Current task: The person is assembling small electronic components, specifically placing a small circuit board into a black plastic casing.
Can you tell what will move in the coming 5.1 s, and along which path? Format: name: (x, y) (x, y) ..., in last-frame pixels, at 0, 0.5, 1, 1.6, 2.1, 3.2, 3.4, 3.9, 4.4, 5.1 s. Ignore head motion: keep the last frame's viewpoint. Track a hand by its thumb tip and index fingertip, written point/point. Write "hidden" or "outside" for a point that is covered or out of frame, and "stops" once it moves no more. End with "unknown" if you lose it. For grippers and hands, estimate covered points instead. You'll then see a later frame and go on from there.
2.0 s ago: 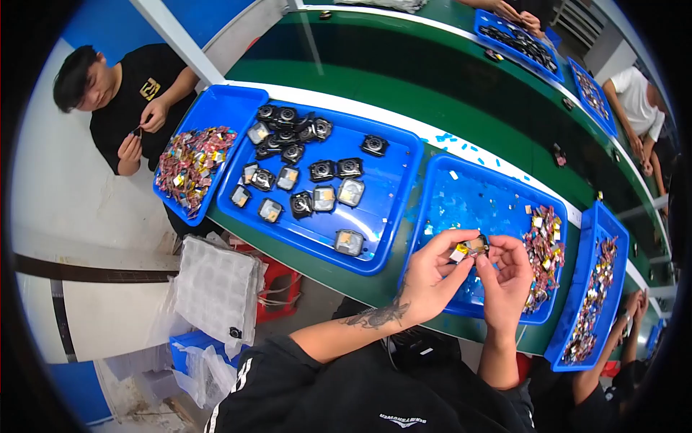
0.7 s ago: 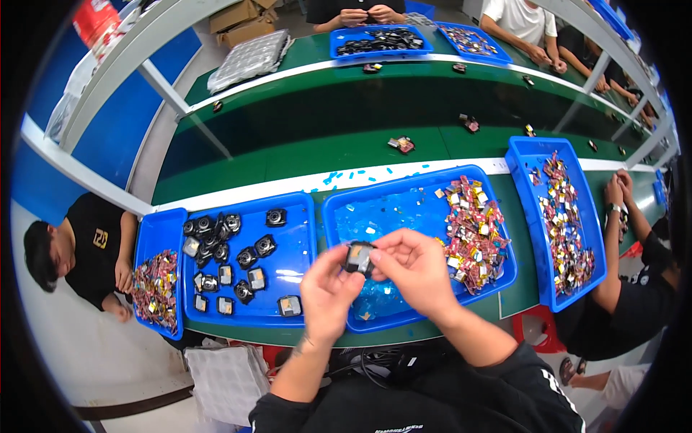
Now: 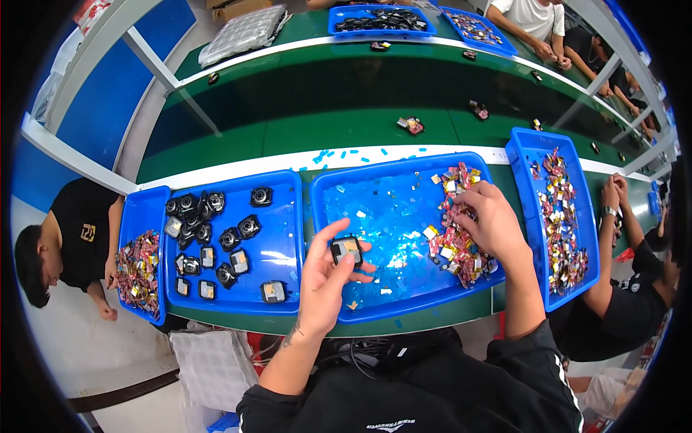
black plastic casing: (346, 251) (380, 233) (383, 246) (378, 245) (364, 241) (372, 255) (372, 243) (383, 246) (384, 253) (363, 252)
red circuit board with battery: hidden (452, 234) (424, 257) (418, 260) (405, 252) (399, 254) (407, 259) (386, 258) (389, 266) (381, 268)
left hand: (349, 252)/(346, 224) (417, 269)/(416, 235) (414, 270)/(411, 256) (409, 270)/(408, 259) (396, 263)/(395, 253) (390, 256)/(395, 236) (374, 248)/(366, 212) (384, 267)/(386, 231) (383, 272)/(390, 238) (352, 259)/(348, 221)
right hand: (460, 218)/(463, 203) (461, 229)/(463, 224) (438, 244)/(430, 236) (414, 255)/(420, 251) (424, 249)/(428, 243) (421, 252)/(424, 243) (407, 259)/(416, 245) (392, 261)/(393, 255) (390, 265)/(395, 261) (401, 267)/(406, 243)

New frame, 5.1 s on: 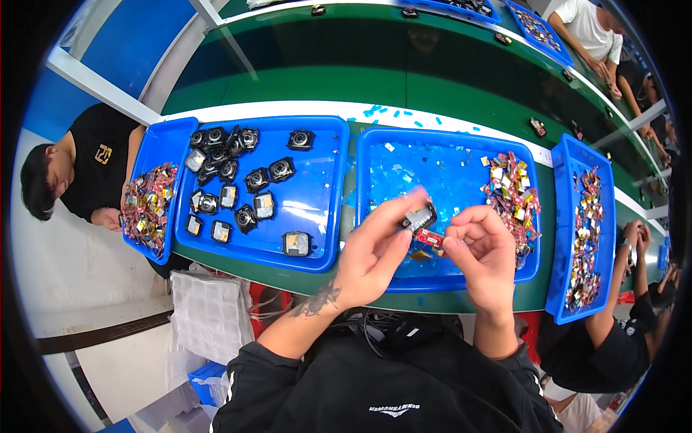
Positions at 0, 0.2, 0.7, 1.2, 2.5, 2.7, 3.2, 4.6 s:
black plastic casing: (419, 216) (413, 227) (406, 249) (409, 235) (382, 230) (444, 130) (502, 105) (502, 105)
red circuit board with battery: (429, 238) (430, 248) (423, 242) (415, 240) (383, 231) (438, 132) (500, 103) (500, 103)
black plastic casing: (296, 244) (296, 244) (296, 244) (296, 244) (296, 244) (309, 239) (341, 227) (438, 215)
left hand: (400, 223)/(403, 181) (413, 251)/(429, 233) (418, 255)/(424, 249) (420, 252)/(418, 206) (416, 237)/(392, 191) (322, 237)/(310, 209) (343, 219)/(340, 200) (459, 253)/(460, 240)
right hand: (443, 242)/(454, 219) (441, 245)/(450, 220) (434, 254)/(447, 229) (431, 244)/(448, 212) (423, 232)/(433, 206) (456, 132)/(457, 112) (423, 132)/(424, 124) (480, 238)/(479, 236)

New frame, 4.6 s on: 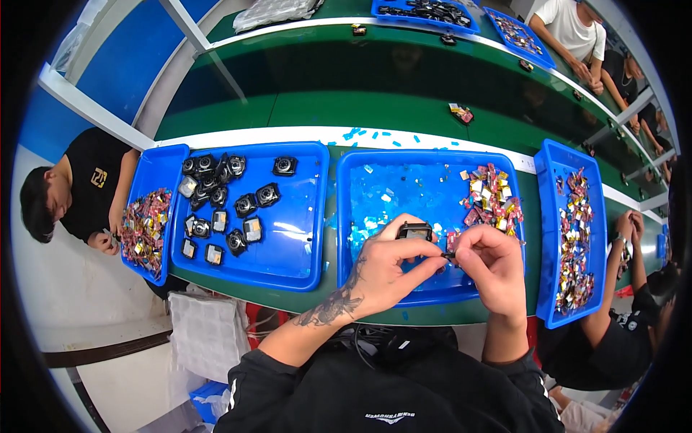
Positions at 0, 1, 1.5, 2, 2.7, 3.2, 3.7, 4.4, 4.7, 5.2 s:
black plastic casing: (415, 233) (396, 236) (394, 242) (387, 242) (385, 247) (383, 254) (383, 272) (386, 260) (384, 260) (391, 257)
red circuit board with battery: (452, 247) (386, 270) (391, 263) (407, 260) (403, 269) (402, 275) (403, 268) (392, 265) (390, 264) (395, 256)
left hand: (438, 267)/(438, 255) (400, 256)/(400, 205) (397, 264)/(408, 217) (398, 259)/(404, 214) (397, 263)/(413, 246) (400, 273)/(413, 255) (405, 284)/(408, 274) (402, 281)/(395, 245) (401, 274)/(391, 245) (404, 271)/(387, 252)
right hand: (457, 252)/(456, 251) (417, 256)/(412, 241) (408, 254)/(409, 246) (411, 266)/(427, 244) (436, 267)/(436, 258) (432, 268)/(435, 263) (425, 277)/(428, 264) (421, 268)/(440, 245) (416, 267)/(433, 244) (413, 268)/(427, 239)

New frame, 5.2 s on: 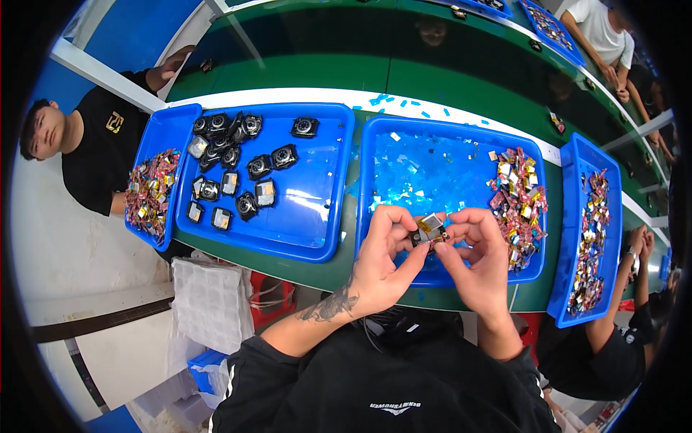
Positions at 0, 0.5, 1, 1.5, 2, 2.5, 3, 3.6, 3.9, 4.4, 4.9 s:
black plastic casing: (428, 232) (428, 223) (479, 85) (575, 129) stops
red circuit board with battery: (434, 231) (431, 222) (475, 80) (574, 126) stops
black plastic casing: (284, 157) (284, 157) (287, 155) (329, 160) (400, 202) (460, 222) (447, 222) (433, 215) (437, 219) (433, 224) (423, 215)
red circuit board with battery: hidden hidden hidden hidden (479, 225) (486, 247) (475, 246) (464, 239) (460, 239) (453, 251) (458, 248)
left hand: (427, 249)/(413, 226) (429, 242)/(419, 221) (292, 165)/(288, 140) (305, 152)/(333, 137) (401, 211)/(400, 174) (472, 266)/(474, 245) (463, 253)/(464, 243) (450, 243)/(453, 235) (452, 246)/(455, 236) (448, 248)/(451, 246) (428, 231)/(429, 202)
right hand: (436, 247)/(454, 217) (436, 238)/(454, 211) (472, 98)/(482, 82) (508, 112)/(509, 107) (478, 245)/(483, 236) (495, 253)/(496, 248) (482, 234)/(483, 235) (471, 236)/(477, 235) (467, 237)/(473, 237) (468, 231)/(468, 216) (473, 249)/(481, 238)

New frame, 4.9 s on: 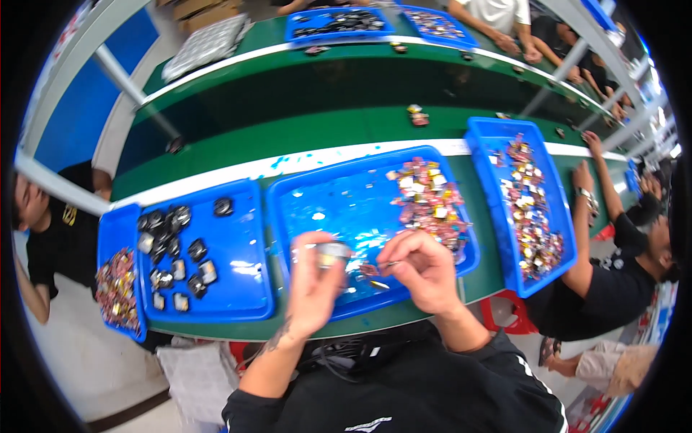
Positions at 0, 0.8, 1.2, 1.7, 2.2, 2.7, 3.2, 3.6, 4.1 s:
black plastic casing: (333, 254) (373, 251) (359, 250) (357, 249) (359, 257) (340, 247) (343, 254) (352, 279) (347, 265)
red circuit board with battery: (374, 272) (385, 268) (368, 263) (366, 268) (364, 273) (349, 269) (353, 276) (348, 274) (351, 268)
left hand: (346, 265)/(338, 242) (373, 262)/(372, 229) (364, 265)/(360, 234) (362, 271)/(359, 238) (364, 276)/(362, 246) (344, 259)/(340, 234) (356, 272)/(363, 255) (360, 281)/(360, 270) (362, 278)/(360, 254)
right hand: (390, 268)/(392, 256) (390, 258)/(391, 248) (382, 261)/(377, 251) (374, 261)/(374, 255) (373, 267)/(381, 262) (381, 253)/(392, 241) (377, 271)/(375, 257) (378, 272)/(376, 263) (374, 271)/(386, 247)

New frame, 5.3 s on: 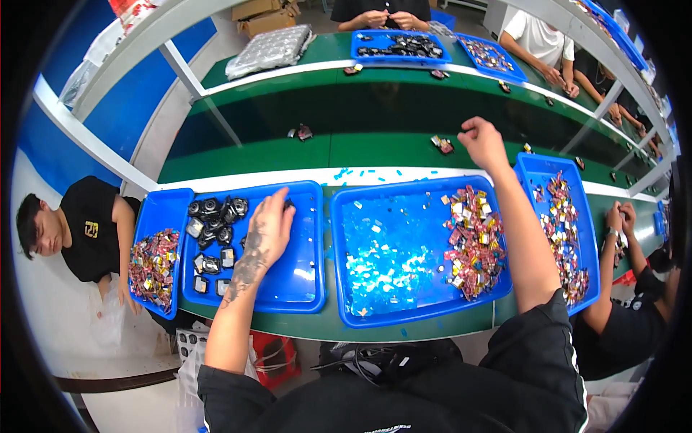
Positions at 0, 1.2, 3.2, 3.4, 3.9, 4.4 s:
black plastic casing: (284, 204) (390, 245) (381, 267) (381, 269) (382, 261) (398, 253)
red circuit board with battery: hidden (422, 251) (419, 295) (417, 293) (406, 274) (403, 278)
left hand: (290, 208)/(289, 193) (423, 276)/(424, 257) (408, 302)/(406, 292) (404, 296)/(404, 289) (397, 273)/(396, 250) (400, 267)/(403, 242)
right hand: (461, 139)/(465, 131) (432, 255)/(434, 239) (416, 286)/(420, 294) (405, 281)/(411, 289) (424, 262)/(423, 253) (407, 267)/(411, 260)

